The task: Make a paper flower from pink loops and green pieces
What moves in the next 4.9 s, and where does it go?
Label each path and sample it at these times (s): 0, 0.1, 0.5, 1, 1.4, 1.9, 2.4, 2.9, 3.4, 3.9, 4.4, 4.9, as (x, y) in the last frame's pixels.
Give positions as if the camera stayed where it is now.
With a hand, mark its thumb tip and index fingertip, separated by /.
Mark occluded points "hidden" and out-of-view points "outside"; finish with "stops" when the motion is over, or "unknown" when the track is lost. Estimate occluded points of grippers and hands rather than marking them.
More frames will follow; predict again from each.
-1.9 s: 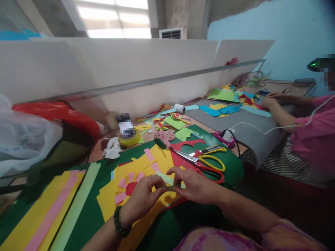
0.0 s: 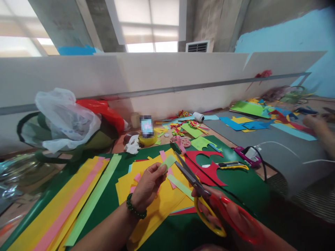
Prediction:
scissors with red and yellow handles: (205, 193) (209, 191) (225, 183) (216, 176) stops
short light green paper strip: (169, 162) (170, 163) (171, 165) (169, 162) (170, 165) (173, 169) stops
light green paper strip: (181, 186) (181, 186) (181, 186) (181, 186) (181, 186) (181, 186) (173, 182) (174, 183) (174, 183) (187, 181) (187, 181) (180, 182)
left hand: (168, 165)/(163, 172) (170, 167)/(164, 174) (171, 166)/(164, 174) (168, 164)/(163, 171) (172, 166)/(168, 170) (176, 178)/(176, 177) (184, 195)/(178, 208) (188, 191)/(185, 207) (182, 179)/(184, 180) (183, 187)/(188, 198) (185, 182)/(182, 198) (188, 187)/(187, 199)

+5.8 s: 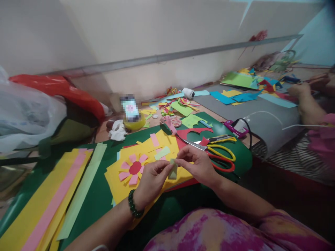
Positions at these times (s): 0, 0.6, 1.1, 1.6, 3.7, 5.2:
scissors with red and yellow handles: (208, 151) (208, 151) (208, 151) (208, 151) (209, 174) (215, 154)
light green paper strip: (173, 169) (171, 161) (179, 163) (177, 161) (160, 148) (168, 155)
left hand: (175, 164)/(175, 172) (174, 162)/(174, 179) (174, 169)/(174, 179) (178, 168)/(175, 174) (161, 153)/(160, 161) (96, 154)/(98, 156)
right hand: (172, 160)/(178, 159) (175, 184)/(172, 182) (174, 165)/(174, 149) (178, 157)/(181, 147) (242, 176)/(197, 172) (217, 155)/(211, 147)

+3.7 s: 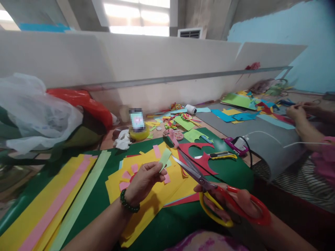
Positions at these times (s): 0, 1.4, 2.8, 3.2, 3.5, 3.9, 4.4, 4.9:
scissors with red and yellow handles: (210, 188) (218, 170) hidden (213, 170) stops
light green paper strip: (164, 159) (170, 167) stops
long light green paper strip: (84, 197) (84, 197) (84, 197) (96, 167) (99, 163) (100, 161) (135, 153) (175, 147)
left hand: (165, 164)/(163, 172) (105, 159)/(105, 162) (46, 202)/(51, 200) (93, 186)/(96, 187) (103, 178)/(98, 174) (105, 170)/(99, 165) (131, 179)/(130, 185) (172, 176)/(174, 178)
right hand: (241, 192)/(199, 186) (219, 171)/(213, 162) unknown

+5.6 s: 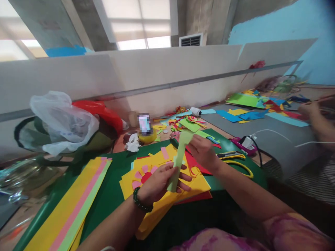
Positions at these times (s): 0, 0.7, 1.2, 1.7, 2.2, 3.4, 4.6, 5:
scissors with red and yellow handles: (228, 162) (228, 162) (228, 162) (228, 162) (228, 162) (219, 165) hidden (206, 182)
long light green paper strip: (179, 159) (176, 165) (180, 165) (181, 165) (182, 164) (164, 174) (159, 171) (162, 173)
left hand: (183, 166)/(185, 170) (183, 166)/(184, 169) (185, 169)/(185, 171) (186, 170)/(186, 172) (185, 170)/(186, 174) (180, 165)/(175, 174) (172, 161)/(168, 168) (175, 165)/(171, 172)
right hand: (185, 142)/(177, 141) (184, 152)/(179, 143) (186, 150)/(185, 145) (183, 150)/(185, 142) (186, 146)/(189, 140) (221, 165)/(215, 158) unknown

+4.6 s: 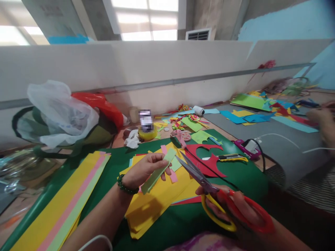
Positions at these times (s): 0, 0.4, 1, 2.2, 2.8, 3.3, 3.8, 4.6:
scissors with red and yellow handles: hidden (208, 187) (228, 167) (220, 163) stops
long light green paper strip: (159, 171) (161, 173) (164, 175) (140, 150) (148, 168) (173, 164) (177, 163) (181, 168)
light green paper strip: hidden hidden hidden (188, 150) (199, 153) (185, 153) stops
left hand: (172, 162)/(167, 168) (175, 165)/(170, 172) (178, 166)/(173, 172) (147, 158)/(139, 163) (155, 154)/(154, 157) (177, 156)/(177, 159) (179, 158)/(180, 169) (185, 167)/(182, 178)

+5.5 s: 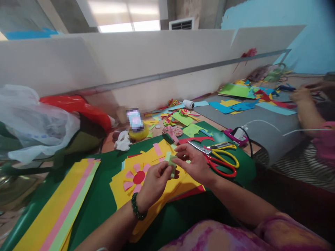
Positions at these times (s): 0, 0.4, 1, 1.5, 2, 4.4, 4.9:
scissors with red and yellow handles: (210, 154) (210, 154) (210, 154) (210, 154) (210, 154) (236, 147) (205, 172)
long light green paper strip: (171, 163) (171, 163) (174, 164) (174, 168) (175, 169) (164, 159) (161, 157)
left hand: (178, 166)/(177, 172) (178, 166)/(176, 176) (176, 162)/(177, 170) (177, 168)/(176, 179) (182, 172)/(179, 186) (170, 158)/(169, 169) (163, 156)/(165, 166)
right hand: (171, 159)/(174, 153) (173, 159)/(176, 153) (180, 161)/(179, 162) (176, 184)/(171, 185) (177, 180)/(175, 169) (235, 161)/(225, 139) (224, 174)/(196, 186)

